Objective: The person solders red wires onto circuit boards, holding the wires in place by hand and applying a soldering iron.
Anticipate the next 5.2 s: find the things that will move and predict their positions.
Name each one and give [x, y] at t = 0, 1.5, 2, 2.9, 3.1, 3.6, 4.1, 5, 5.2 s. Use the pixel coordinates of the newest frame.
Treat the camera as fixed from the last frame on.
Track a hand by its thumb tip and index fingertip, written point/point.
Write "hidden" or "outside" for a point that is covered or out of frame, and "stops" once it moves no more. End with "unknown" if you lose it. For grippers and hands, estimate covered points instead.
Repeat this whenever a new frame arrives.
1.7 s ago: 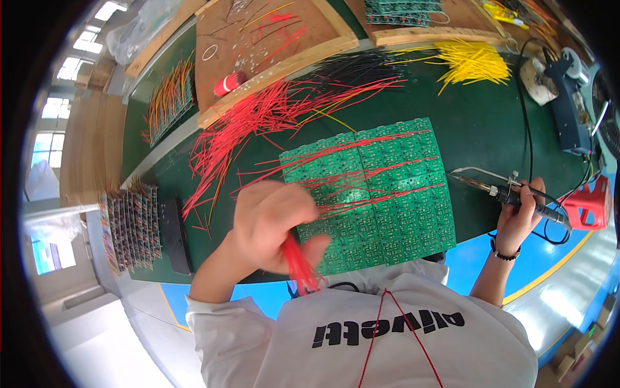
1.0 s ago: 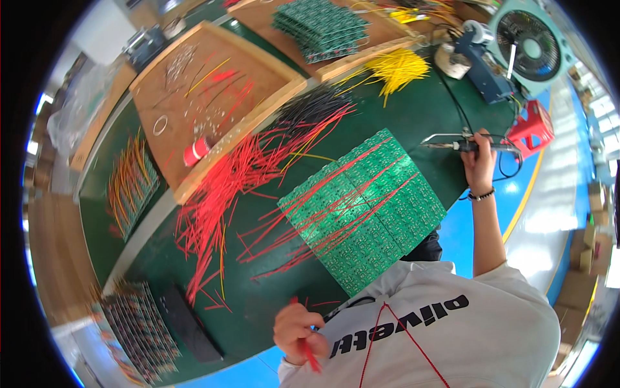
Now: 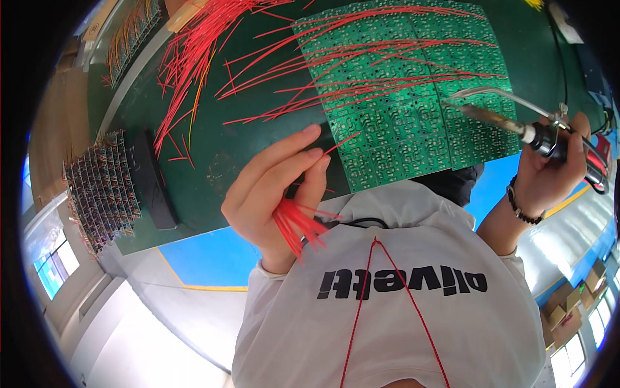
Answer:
soldering iron with solder feed tube: [542, 139] [477, 137] [475, 138] [496, 141] [508, 141] [492, 130] [486, 134] [490, 141] [490, 141]
bundle of red wires: [288, 213] [310, 175] [311, 175] [308, 168] [270, 152] [270, 208] [349, 166] stops
left hand: [322, 155]/[312, 149] [325, 145]/[319, 140] [324, 145]/[319, 136] [327, 146]/[319, 140] [289, 131]/[297, 124] [286, 169]/[270, 154] [359, 133]/[350, 128] [354, 134]/[346, 126] [354, 136]/[346, 127]
right hand: [576, 125]/[566, 134] [518, 129]/[510, 97] [513, 117]/[509, 94] [501, 122]/[526, 109] [526, 133]/[546, 127] [531, 119]/[521, 128] [520, 119]/[524, 129] [531, 125]/[507, 138] [526, 127]/[502, 136]

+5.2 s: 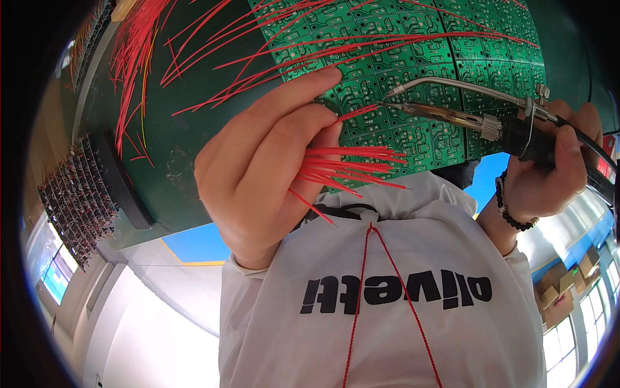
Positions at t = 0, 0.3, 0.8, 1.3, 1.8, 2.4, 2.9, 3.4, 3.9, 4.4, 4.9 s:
soldering iron with solder feed tube: [513, 134] [529, 140] [546, 136] [535, 129] [532, 139] [526, 139] [539, 139] [527, 135] [537, 140] [558, 151] [560, 133]
bundle of red wires: [322, 164] [320, 163] [179, 158] [345, 152] [357, 149] [354, 148] [353, 139] [359, 138] [361, 141] [343, 151] [220, 300]
left hand: [330, 119]/[317, 110] [332, 120]/[316, 108] [192, 120]/[196, 105] [344, 119]/[352, 95] [346, 116]/[354, 89] [345, 111]/[347, 90] [364, 109]/[359, 95] [370, 106]/[363, 98] [372, 105]/[365, 97] [364, 111]/[362, 96] [252, 276]/[197, 218]
right hand: [563, 128]/[527, 128] [539, 112]/[585, 127] [551, 125]/[595, 125] [553, 125]/[591, 126] [538, 114]/[571, 117] [553, 126]/[550, 118] [577, 135]/[571, 136] [573, 128]/[569, 141] [569, 131]/[575, 122] [573, 139]/[573, 124] [562, 110]/[604, 137]

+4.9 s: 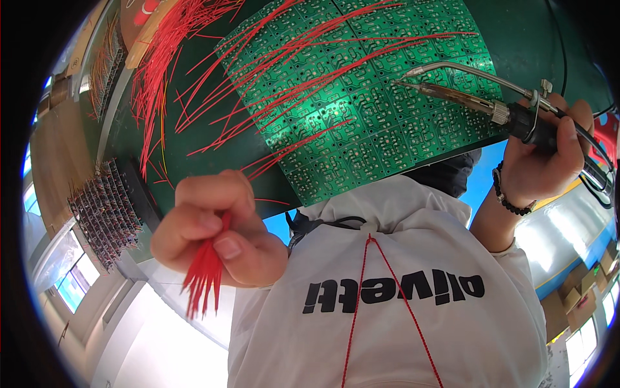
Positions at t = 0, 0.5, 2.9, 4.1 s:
bundle of red wires: [208, 254] [184, 310] [334, 164] [374, 179]
left hand: [224, 238]/[201, 211] [164, 337]/[144, 302] [337, 118]/[331, 118] [382, 164]/[388, 137]
right hand: [526, 97]/[568, 109] [563, 114]/[557, 119] [546, 114]/[543, 104] [582, 114]/[555, 113]

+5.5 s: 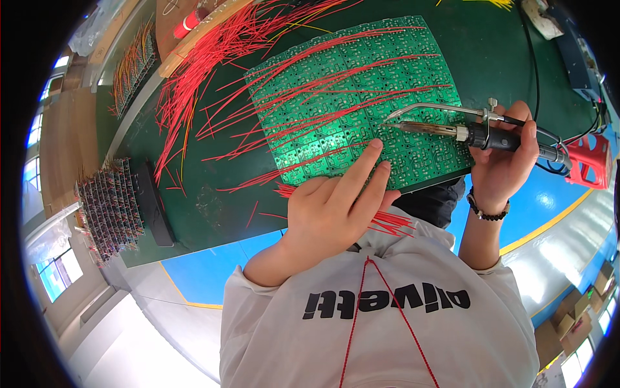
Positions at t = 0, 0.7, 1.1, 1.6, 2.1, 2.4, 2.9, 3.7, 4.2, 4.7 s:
soldering iron with solder feed tube: [479, 136] [508, 140] [513, 137] [509, 140] [490, 149] [489, 152] [487, 153] [499, 144] [505, 140] [508, 146]
bundle of red wires: [368, 216] [336, 255] [337, 233] [340, 212] [365, 177] [370, 177] [369, 177] [371, 162] [209, 268] [250, 244]
left hand: [387, 189]/[378, 166] [359, 230]/[327, 224] [360, 183]/[344, 189] [363, 169]/[358, 160] [358, 150]/[360, 140] [356, 150]/[359, 140] [357, 150]/[358, 141] [355, 148]/[361, 139] [178, 297]/[192, 253] [292, 162]/[273, 158]
right hand: [535, 119]/[507, 127] [557, 141]/[533, 136] [556, 138]/[534, 135] [557, 140]/[534, 130] [524, 136]/[513, 128] [512, 139]/[509, 130] [509, 132]/[507, 135] [530, 140]/[518, 131] [543, 136]/[531, 124] [537, 137]/[531, 127]

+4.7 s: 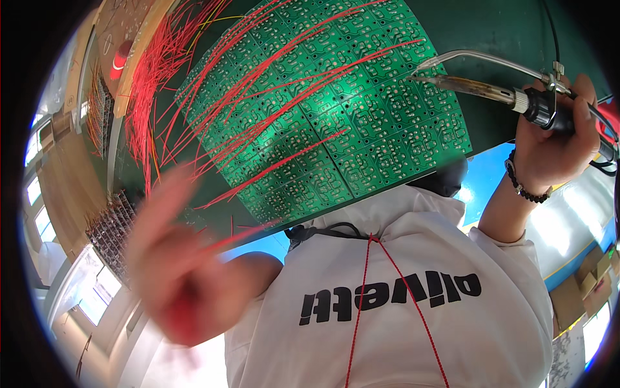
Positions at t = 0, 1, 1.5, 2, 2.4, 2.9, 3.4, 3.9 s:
soldering iron with solder feed tube: [538, 107] [515, 111] [522, 111] [524, 107] [530, 105] [524, 111] [517, 119] [516, 119]
bundle of red wires: [186, 308] [333, 161] [337, 157] [335, 129] [164, 275] [317, 158] [342, 153] [343, 154]
left hand: [211, 205]/[201, 197] [330, 135]/[324, 122] [327, 132]/[323, 117] [317, 119]/[322, 113] [160, 226]/[144, 185] [326, 142]/[316, 121] [344, 138]/[336, 120] [345, 138]/[335, 123]
right hand: [575, 100]/[565, 83] [564, 102]/[537, 90] [575, 109]/[553, 73] [537, 87]/[561, 76] [566, 107]/[568, 90] [566, 113]/[561, 91] [565, 112]/[548, 109] [553, 109]/[556, 93]

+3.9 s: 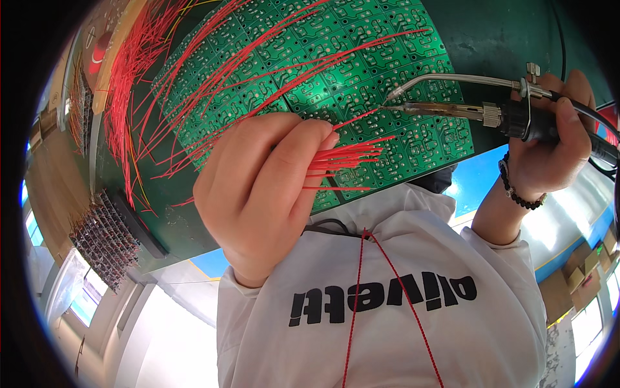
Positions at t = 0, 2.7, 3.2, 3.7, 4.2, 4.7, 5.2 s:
soldering iron with solder feed tube: [514, 118] [525, 116] [518, 116] [525, 115] [525, 115] [526, 113] [526, 106]
bundle of red wires: [325, 159] [335, 159] [335, 159] [336, 159] [336, 157] [146, 329] [356, 156]
left hand: [326, 140]/[314, 124] [324, 140]/[313, 122] [326, 141]/[312, 123] [328, 142]/[314, 124] [323, 141]/[314, 126] [144, 315]/[130, 276] [340, 134]/[339, 120]
right hand: [555, 111]/[559, 95] [574, 137]/[560, 90] [574, 129]/[554, 87] [547, 111]/[571, 82] [555, 113]/[565, 84] [578, 113]/[565, 98] [567, 99]/[555, 96]

